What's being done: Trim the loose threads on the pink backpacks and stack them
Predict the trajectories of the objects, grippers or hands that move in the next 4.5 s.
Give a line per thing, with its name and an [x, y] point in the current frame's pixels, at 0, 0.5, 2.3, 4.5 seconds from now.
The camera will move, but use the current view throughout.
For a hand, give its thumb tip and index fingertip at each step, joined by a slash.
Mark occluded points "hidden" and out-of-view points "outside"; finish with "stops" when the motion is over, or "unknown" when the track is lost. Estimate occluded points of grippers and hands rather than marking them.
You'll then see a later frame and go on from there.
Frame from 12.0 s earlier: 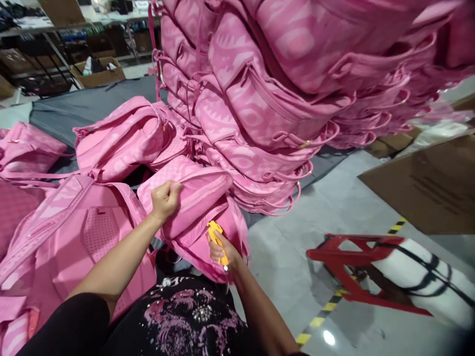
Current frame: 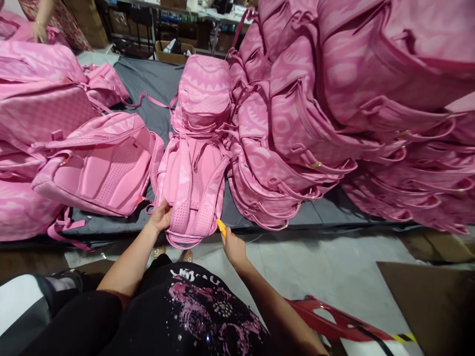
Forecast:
yellow thread-trimming tool: [221, 228] [235, 249] [229, 262] [203, 227]
pink patterned backpack: [193, 186] [193, 183] [196, 193] [187, 168]
left hand: [167, 199]/[179, 198] [161, 195]/[179, 194] [208, 253]/[206, 232] [198, 153]/[193, 158]
right hand: [223, 237]/[226, 235] [236, 260]/[236, 259] [231, 270]/[229, 268] [202, 219]/[206, 227]

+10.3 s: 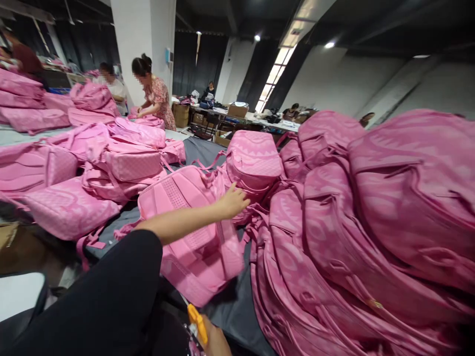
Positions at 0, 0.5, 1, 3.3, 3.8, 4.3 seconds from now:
yellow thread-trimming tool: hidden [217, 272] [187, 219] [196, 273] [195, 277] [203, 295]
pink patterned backpack: [191, 232] [179, 233] [164, 235] hidden [178, 230] [179, 227]
left hand: [242, 210]/[250, 211] [167, 277]/[180, 263] [148, 232]/[154, 232] unknown

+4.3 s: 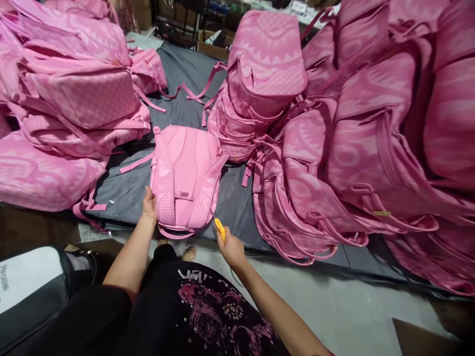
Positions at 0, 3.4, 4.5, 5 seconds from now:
yellow thread-trimming tool: [220, 229] hidden [202, 206] hidden
pink patterned backpack: [186, 178] hidden [211, 173] [202, 163]

